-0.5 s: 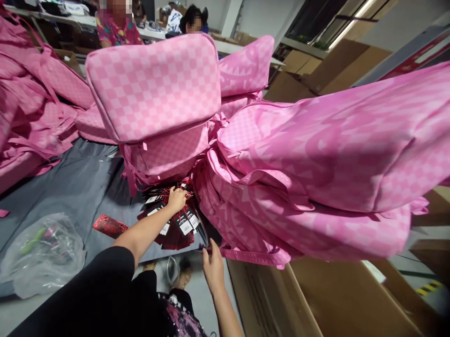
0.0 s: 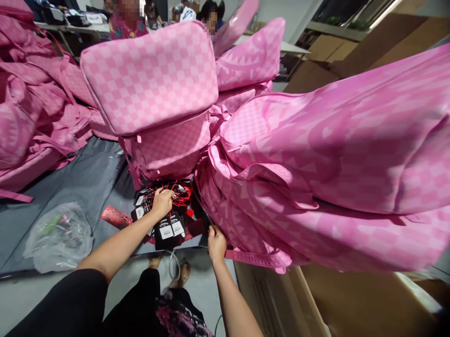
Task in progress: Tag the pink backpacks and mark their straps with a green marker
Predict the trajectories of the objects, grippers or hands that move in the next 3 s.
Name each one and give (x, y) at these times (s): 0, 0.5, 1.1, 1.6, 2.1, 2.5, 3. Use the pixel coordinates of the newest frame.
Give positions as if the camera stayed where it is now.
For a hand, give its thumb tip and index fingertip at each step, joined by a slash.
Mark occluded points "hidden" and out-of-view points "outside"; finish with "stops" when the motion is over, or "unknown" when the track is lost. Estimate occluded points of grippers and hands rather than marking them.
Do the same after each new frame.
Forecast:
single red hang tag: (116, 217) (116, 217) (114, 222) (144, 203) (118, 212) (130, 197) hidden
clear plastic bag of tools: (59, 237) (59, 237) (59, 237) (59, 237) (59, 237) (59, 237) (33, 225)
left hand: (170, 198)/(175, 197) (178, 199)/(182, 198) (123, 230)/(114, 221) (150, 221)/(146, 210) (111, 229)/(110, 216) (16, 318)/(15, 307) (3, 224)/(12, 224)
right hand: (212, 227)/(209, 228) (211, 240)/(213, 234) (194, 246)/(194, 232) (179, 260)/(191, 248) (143, 257)/(145, 242) (116, 220)/(121, 212) (59, 207)/(73, 205)

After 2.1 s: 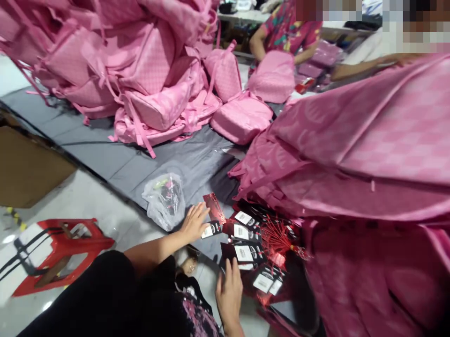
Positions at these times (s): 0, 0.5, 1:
single red hang tag: (213, 212) (228, 204) hidden
clear plastic bag of tools: (165, 199) (165, 199) (160, 184)
left hand: (206, 226)/(207, 211) (127, 238)/(127, 229) (147, 172)/(149, 175)
right hand: (222, 275)/(227, 260) (207, 217)/(209, 210) (181, 181)/(186, 183)

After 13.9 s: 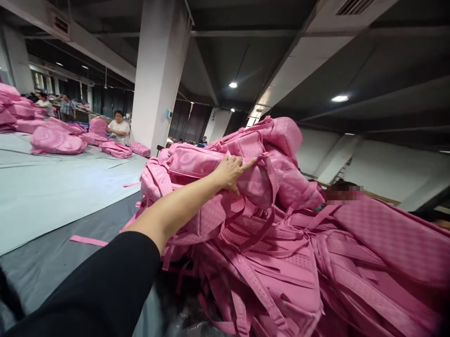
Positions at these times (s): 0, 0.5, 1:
left hand: (237, 190)/(253, 161) (197, 106)/(193, 104) (171, 170)/(170, 167)

